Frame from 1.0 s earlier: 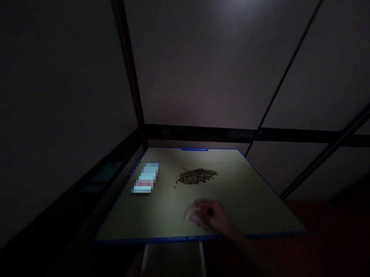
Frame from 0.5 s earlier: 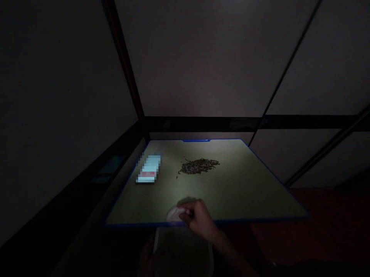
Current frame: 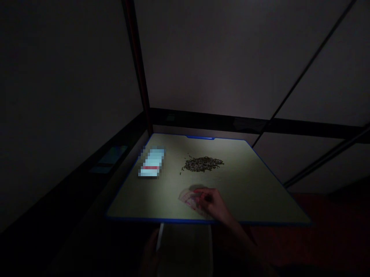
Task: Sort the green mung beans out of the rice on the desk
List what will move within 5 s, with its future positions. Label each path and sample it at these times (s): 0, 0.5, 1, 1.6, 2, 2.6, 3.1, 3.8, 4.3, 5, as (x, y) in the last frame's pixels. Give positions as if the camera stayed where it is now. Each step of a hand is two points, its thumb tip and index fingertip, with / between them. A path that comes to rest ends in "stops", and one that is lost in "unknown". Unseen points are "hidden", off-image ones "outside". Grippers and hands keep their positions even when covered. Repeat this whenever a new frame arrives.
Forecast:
clear pink plastic protractor: (189, 198) (209, 193) (229, 185) (224, 160) (230, 155) (228, 159) stops
left hand: (163, 241)/(161, 232) (163, 256)/(163, 246) unknown
right hand: (196, 199)/(192, 194) (216, 194)/(212, 191) (234, 184)/(230, 181) (229, 158)/(225, 158) (234, 154)/(234, 153) (233, 158)/(231, 157) (233, 159)/(231, 158) (232, 159)/(229, 159) stops

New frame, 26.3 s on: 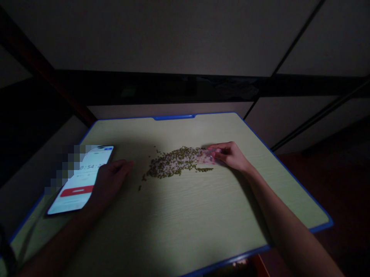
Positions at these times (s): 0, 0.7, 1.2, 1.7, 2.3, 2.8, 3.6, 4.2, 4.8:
clear pink plastic protractor: (207, 155) (206, 156) (204, 158) (203, 159) (202, 161) (203, 159) (201, 158) (199, 157) (200, 161)
right hand: (211, 154)/(205, 152) (209, 154)/(203, 151) (209, 156)/(202, 154) (207, 158)/(201, 156) (206, 159)/(199, 157) (208, 158)/(201, 156) (205, 156)/(199, 153) (205, 156)/(199, 153) (203, 159)/(197, 156)

